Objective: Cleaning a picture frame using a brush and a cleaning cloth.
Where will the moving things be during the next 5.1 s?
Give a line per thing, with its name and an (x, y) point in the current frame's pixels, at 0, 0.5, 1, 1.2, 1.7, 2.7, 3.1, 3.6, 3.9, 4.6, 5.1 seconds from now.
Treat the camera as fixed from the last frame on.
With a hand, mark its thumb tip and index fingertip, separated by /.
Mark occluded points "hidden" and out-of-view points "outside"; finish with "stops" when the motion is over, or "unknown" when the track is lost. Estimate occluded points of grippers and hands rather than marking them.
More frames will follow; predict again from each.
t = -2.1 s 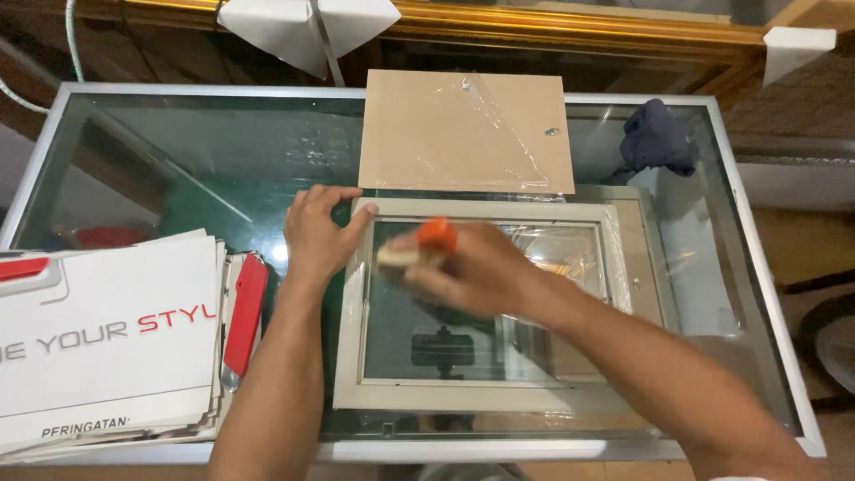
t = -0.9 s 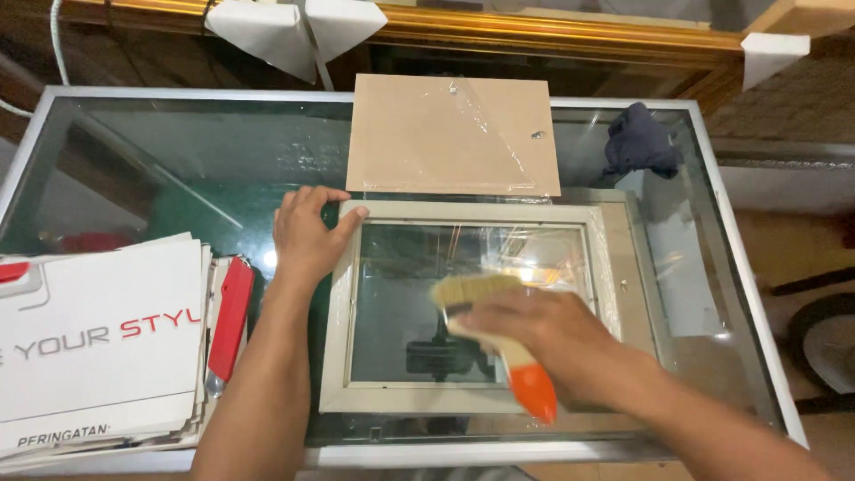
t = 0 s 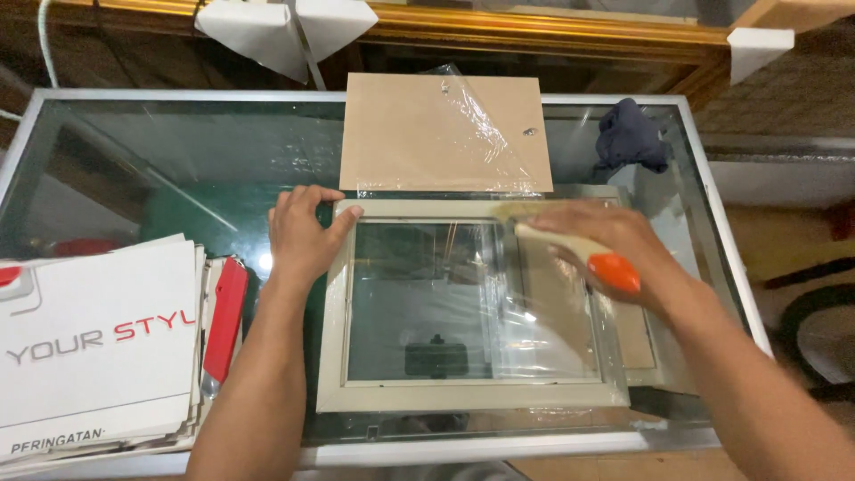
wide paintbrush with orange-tipped handle: (558, 243) (644, 358) (604, 198) (591, 330) (646, 279) (428, 237) (624, 218) (389, 262) (378, 425) (711, 387) (618, 182)
left hand: (356, 213)/(340, 203) (355, 213)/(340, 202) (356, 215)/(341, 205) (355, 217)/(339, 206) (357, 216)/(341, 204) (333, 208)/(340, 194) (351, 209)/(347, 201) (331, 206)/(338, 193) (351, 208)/(344, 202) (365, 213)/(349, 206) (362, 214)/(346, 206)
right hand: (550, 253)/(531, 232) (641, 390)/(607, 366) (597, 212)/(584, 197) (588, 344)/(555, 306) (635, 274)/(628, 249) (403, 246)/(410, 204) (609, 227)/(602, 197) (416, 282)/(374, 248) (396, 445)/(350, 423) (709, 392)/(702, 355) (619, 200)/(605, 186)

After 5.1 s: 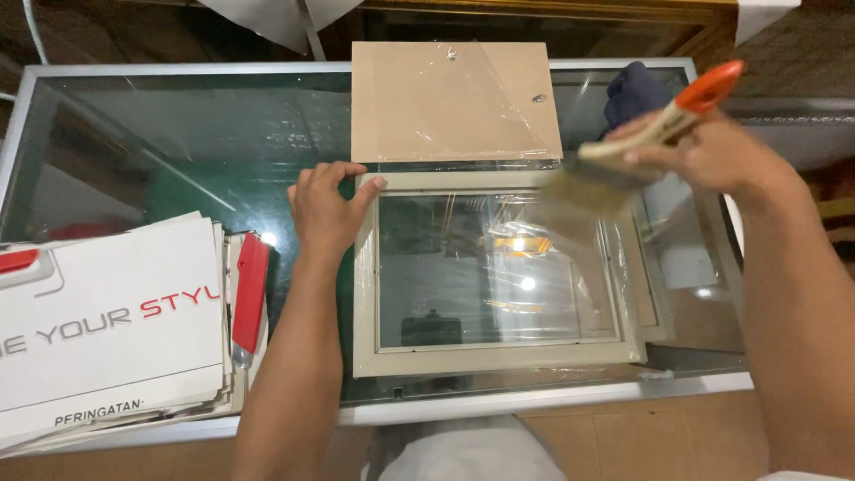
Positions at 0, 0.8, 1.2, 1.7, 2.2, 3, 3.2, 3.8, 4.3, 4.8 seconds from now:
wide paintbrush with orange-tipped handle: (635, 144) (568, 251) (548, 117) (500, 136) (466, 213) (415, 285) (412, 304) (498, 171) (692, 199) (694, 377)
left hand: (380, 184)/(363, 176) (366, 179)/(362, 174) (368, 179)/(363, 174) (364, 177)/(360, 175) (376, 182)/(366, 184) (364, 176)/(361, 177) (354, 178)/(356, 176) (375, 181)/(368, 182) (378, 179)/(365, 180) (386, 187)/(364, 180)
right hand: (636, 162)/(621, 149) (581, 265)/(554, 248) (549, 149)/(531, 122) (508, 162)/(491, 146) (472, 225)/(459, 213) (434, 288)/(411, 272) (420, 308)/(398, 300) (496, 172)/(494, 151) (678, 203)/(685, 177) (703, 389)/(672, 365)

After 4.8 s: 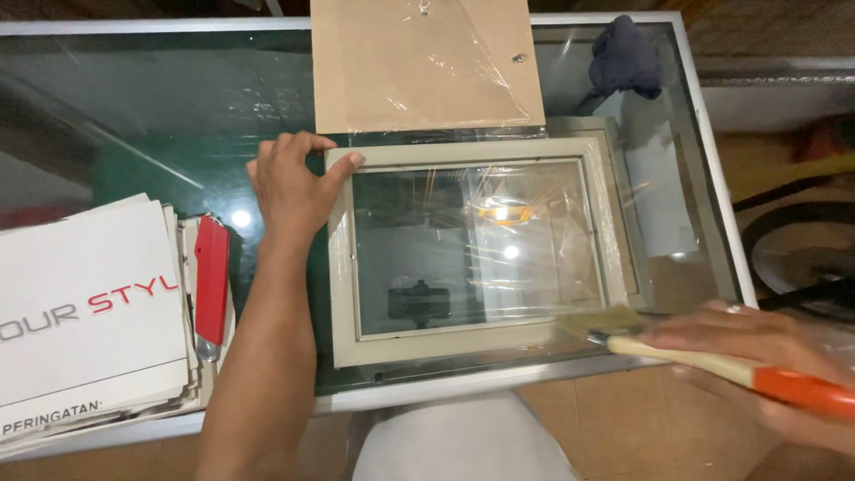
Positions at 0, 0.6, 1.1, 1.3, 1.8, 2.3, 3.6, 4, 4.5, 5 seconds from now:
wide paintbrush with orange-tipped handle: (675, 353) (555, 314) (448, 363) (370, 226) (445, 295) (482, 348) (546, 299) (593, 246) (660, 94) (674, 45)
left hand: (356, 161)/(332, 154) (346, 161)/(334, 155) (306, 148)/(316, 132) (299, 145)/(312, 128) (344, 157)/(338, 159) (342, 157)/(337, 160) stops
right hand: (682, 364)/(653, 341) (543, 320)/(543, 295) (469, 368)/(441, 352) (374, 235)/(364, 217) (461, 295)/(434, 282) (505, 348)/(476, 337) (571, 299)/(537, 294) (608, 265)/(578, 254) (643, 121)/(632, 90) (653, 78)/(658, 46)

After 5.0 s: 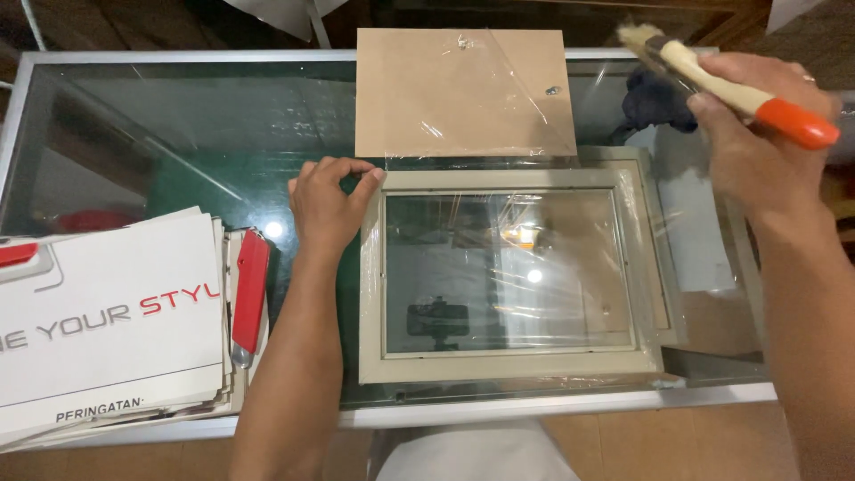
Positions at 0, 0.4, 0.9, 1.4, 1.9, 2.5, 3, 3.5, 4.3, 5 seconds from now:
wide paintbrush with orange-tipped handle: (711, 83) (562, 254) (507, 344) (462, 378) (427, 360) (428, 342) (502, 175) (522, 102) (543, 344) (448, 200)
left hand: (378, 175)/(370, 178) (379, 178)/(372, 180) (381, 180)/(373, 180) (366, 175)/(366, 167) (359, 177)/(364, 172) (371, 179)/(368, 179) (374, 179)/(369, 182) (374, 179)/(369, 182) (373, 179)/(367, 183) (364, 177)/(363, 179)
right hand: (689, 114)/(695, 84) (582, 259)/(557, 246) (527, 339)/(505, 330) (482, 372)/(452, 364) (451, 366)/(424, 357) (450, 350)/(419, 335) (496, 216)/(475, 183) (528, 137)/(515, 108) (564, 348)/(534, 339) (440, 202)/(446, 174)

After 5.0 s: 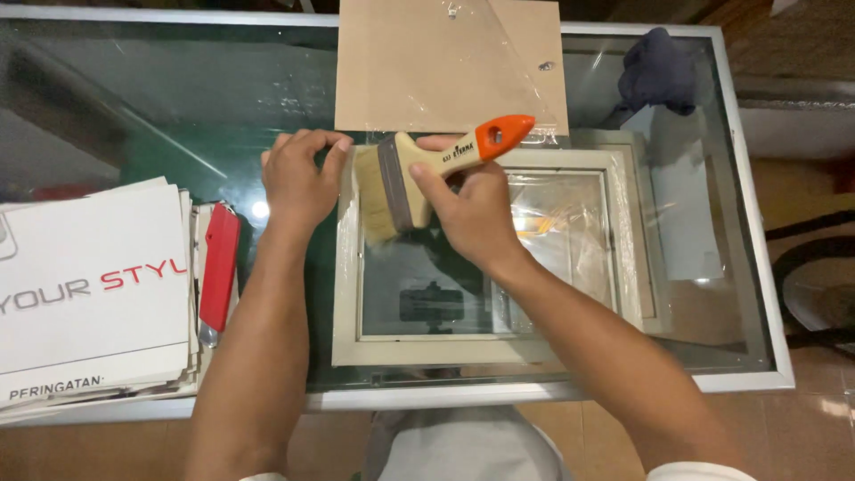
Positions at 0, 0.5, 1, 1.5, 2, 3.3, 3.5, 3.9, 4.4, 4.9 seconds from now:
wide paintbrush with orange-tipped handle: (430, 171) (703, 157) (699, 204) (513, 230) (653, 335) (388, 78) (433, 180) (450, 90) (500, 218) (560, 287)
left hand: (346, 146)/(346, 149) (346, 149)/(343, 144) (395, 174)/(384, 142) (520, 255)/(512, 219) (612, 319)/(653, 315) (397, 107)/(409, 90) (443, 207)/(464, 184) (438, 124)/(463, 107) (490, 229)/(512, 223) (546, 310)/(561, 292)
right hand: (421, 173)/(429, 144) (724, 150)/(726, 134) (749, 190)/(743, 165) (631, 196)/(616, 150) (734, 136)/(669, 127) (583, 169)/(587, 149) (582, 168)/(585, 149) (594, 164)/(586, 150) (598, 165)/(585, 153) (629, 155)/(596, 143)

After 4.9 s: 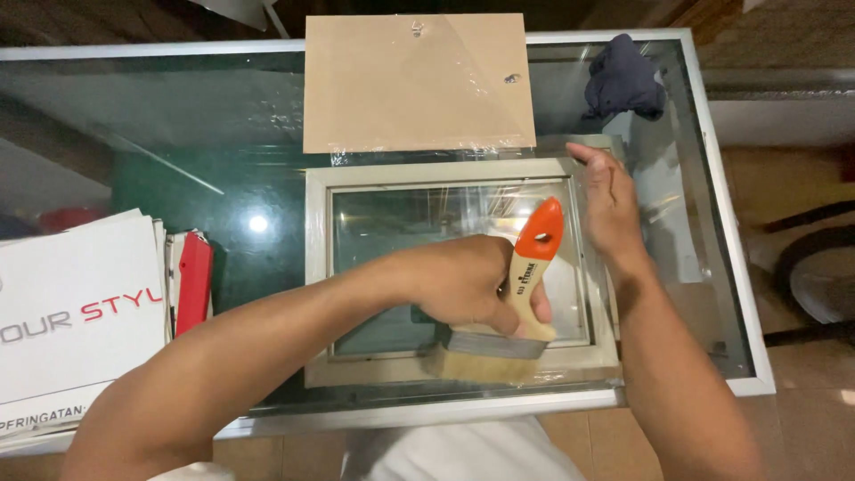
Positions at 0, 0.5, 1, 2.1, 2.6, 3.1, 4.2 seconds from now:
wide paintbrush with orange-tipped handle: (510, 305) (580, 258) (589, 74) (540, 252) stops
dark navy cleaning cloth: (623, 80) (623, 80) (623, 80) (613, 68) (566, 187) (346, 217) (506, 249)
left hand: (506, 326)/(525, 307) (576, 289)/(586, 275) (589, 108)/(599, 85) unknown
right hand: (599, 160)/(568, 150) (627, 145)/(579, 134) (601, 167)/(625, 109) (595, 98)/(646, 41) (587, 198)/(602, 182) (353, 256)/(346, 191) (503, 268)/(518, 213)

